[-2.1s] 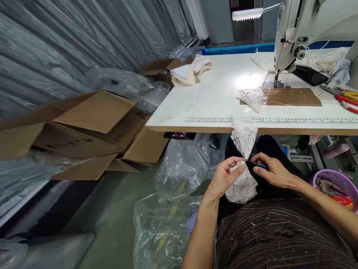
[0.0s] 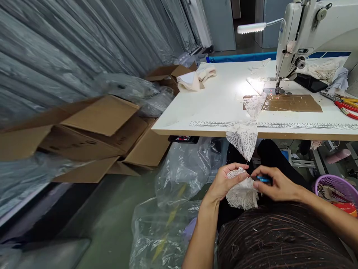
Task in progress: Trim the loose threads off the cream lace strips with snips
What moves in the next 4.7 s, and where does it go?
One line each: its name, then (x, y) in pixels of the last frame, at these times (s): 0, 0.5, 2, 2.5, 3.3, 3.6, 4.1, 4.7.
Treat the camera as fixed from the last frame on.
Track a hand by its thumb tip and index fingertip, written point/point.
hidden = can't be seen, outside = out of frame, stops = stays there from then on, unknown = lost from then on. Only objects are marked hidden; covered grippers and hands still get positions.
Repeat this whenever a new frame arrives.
blue-handled thread snips: (261, 179) (252, 162) (265, 166) (261, 212) (246, 174) (257, 188) (249, 176) (255, 186)
chain of cream lace pieces: (244, 138) (245, 132) (244, 145) (248, 150) (247, 149) (245, 153) (247, 149) (249, 142)
bunch of cream lace pieces: (243, 191) (243, 191) (244, 189) (246, 204) (244, 193) (240, 202) (242, 198) (240, 198)
left hand: (248, 174)/(247, 167) (247, 172)/(248, 173) (232, 164)/(232, 154) (249, 183)/(252, 180) (246, 177)/(246, 180) (245, 184)/(247, 187) (244, 180)/(246, 182) (244, 188)/(247, 192)
right hand: (252, 183)/(251, 182) (249, 159)/(252, 173) (249, 166)/(256, 176) (252, 225)/(251, 224) (243, 172)/(250, 182) (245, 204)/(251, 196) (247, 172)/(250, 185) (245, 194)/(250, 195)

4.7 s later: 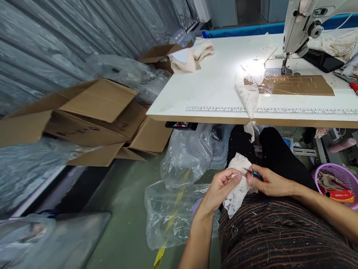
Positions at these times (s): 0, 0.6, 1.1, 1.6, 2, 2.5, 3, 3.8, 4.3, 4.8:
blue-handled thread snips: (255, 174) (261, 164) (265, 139) (259, 184) (263, 181) (250, 156) (248, 157) (275, 136) (259, 188) (257, 166)
chain of cream lace pieces: (251, 129) (251, 129) (249, 132) (246, 125) (244, 126) (244, 126) (248, 123) (248, 123) (244, 128) (248, 135)
bunch of cream lace pieces: (238, 185) (246, 176) (243, 175) (241, 183) (242, 179) stops
left hand: (243, 176)/(246, 179) (243, 164)/(240, 151) (235, 148)/(231, 140) (241, 152)/(259, 152) (249, 163)/(247, 162) (247, 159)/(248, 159) (247, 158)/(246, 161) (243, 166)/(241, 155) (237, 151)/(244, 139) (250, 169)/(249, 166)
right hand: (244, 182)/(249, 183) (253, 167)/(255, 168) (252, 137)/(255, 141) (245, 188)/(249, 196) (254, 185)/(258, 191) (247, 154)/(249, 165) (245, 156)/(248, 165) (260, 133)/(264, 130) (246, 194)/(255, 200) (255, 163)/(254, 172)

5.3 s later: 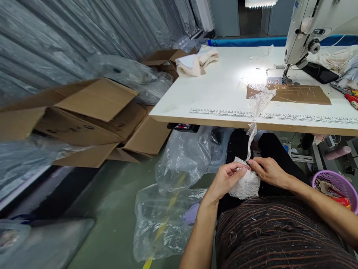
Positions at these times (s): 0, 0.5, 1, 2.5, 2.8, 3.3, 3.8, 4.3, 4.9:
blue-handled thread snips: (248, 162) (248, 167) (260, 150) (249, 162) (261, 162) (272, 153) (262, 177) (257, 164) (251, 165)
chain of cream lace pieces: (252, 136) (255, 133) (256, 134) (257, 126) (257, 126) (260, 134) (247, 134) (252, 136) (254, 131)
left hand: (250, 170)/(250, 170) (251, 172)/(249, 175) (243, 167)/(239, 157) (249, 166)/(251, 168) (243, 162)/(241, 151) (255, 156)/(255, 162) (239, 155)/(254, 153) (253, 168)/(254, 168) (252, 168)/(252, 170)
right hand: (246, 162)/(252, 173) (246, 168)/(254, 176) (245, 149)/(248, 141) (247, 160)/(252, 172) (260, 156)/(259, 170) (258, 154)/(261, 153) (252, 179)/(249, 182) (257, 161)/(256, 174) (250, 165)/(258, 175)

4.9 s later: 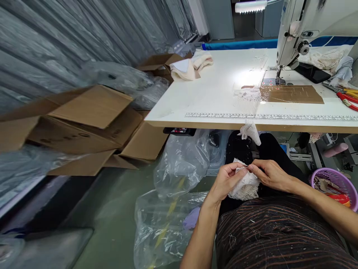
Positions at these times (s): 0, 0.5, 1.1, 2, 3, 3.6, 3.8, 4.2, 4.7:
blue-handled thread snips: (248, 167) (261, 172) (272, 148) (267, 171) (256, 161) (267, 146) (262, 169) (261, 181) (248, 152)
chain of cream lace pieces: (250, 132) (250, 132) (249, 136) (243, 135) (246, 125) (247, 131) (244, 146) (241, 130) (240, 128)
left hand: (249, 169)/(250, 171) (245, 168)/(243, 160) (256, 152)/(249, 162) (253, 169)/(252, 169) (252, 169)/(251, 173) (245, 167)/(240, 155) (235, 161)/(250, 152) (247, 164)/(244, 151) (246, 154)/(245, 157)
right hand: (247, 166)/(256, 176) (251, 176)/(258, 177) (259, 149)/(262, 152) (256, 171)/(256, 179) (254, 159)/(256, 173) (255, 144)/(259, 151) (248, 171)/(251, 177) (253, 187)/(252, 189) (246, 149)/(249, 162)

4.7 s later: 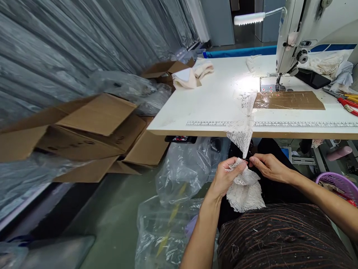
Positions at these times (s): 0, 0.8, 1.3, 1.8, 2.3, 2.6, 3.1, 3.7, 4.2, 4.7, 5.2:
blue-handled thread snips: (249, 161) (255, 175) (266, 163) (267, 167) (265, 176) (250, 166) (249, 168) (262, 177) (270, 158) (263, 189) (252, 168)
chain of cream lace pieces: (241, 136) (243, 130) (245, 133) (250, 133) (244, 137) (244, 138) (244, 130) (244, 130) (254, 138) (243, 145) (243, 143)
bunch of cream lace pieces: (245, 191) (245, 193) (247, 193) (247, 193) (248, 193) (247, 193) (247, 193) (246, 195) stops
left hand: (247, 163)/(246, 165) (246, 170)/(247, 175) (251, 146)/(249, 152) (253, 170)/(248, 155) (249, 173)/(249, 175) (249, 172)/(249, 174) (249, 171)/(248, 175) (247, 159)/(243, 151) (266, 181)/(264, 184) (253, 177)/(256, 176) (253, 174)/(252, 176)
right hand: (248, 158)/(250, 170) (244, 185)/(254, 183) (255, 164)/(261, 169) (258, 167)/(257, 171) (256, 178)/(253, 184) (248, 163)/(254, 178) (248, 167)/(257, 178) (252, 180)/(262, 182) (259, 158)/(261, 159) (257, 194)/(250, 197) (250, 165)/(255, 179)

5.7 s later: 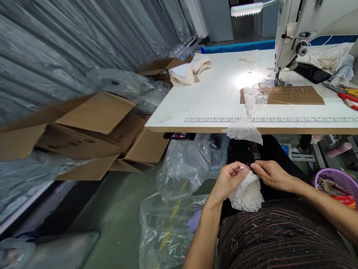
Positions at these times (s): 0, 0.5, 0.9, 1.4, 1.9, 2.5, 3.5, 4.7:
blue-handled thread snips: (250, 166) (261, 176) (267, 142) (258, 200) (251, 166) (245, 167) (264, 171) (258, 172)
chain of cream lace pieces: (245, 132) (245, 132) (245, 132) (248, 135) (246, 137) (244, 135) (247, 139) (254, 140)
left hand: (252, 169)/(250, 172) (247, 170)/(246, 170) (250, 181)/(245, 166) (239, 158)/(250, 151) (246, 173)/(248, 172) (247, 171)/(249, 174) (245, 139)/(247, 144) (251, 175)/(252, 175)
right hand: (249, 164)/(258, 177) (249, 181)/(256, 180) (253, 141)/(255, 142) (251, 206)/(250, 213) (251, 163)/(253, 176) (244, 167)/(253, 177) (254, 171)/(261, 177) (258, 173)/(258, 181)

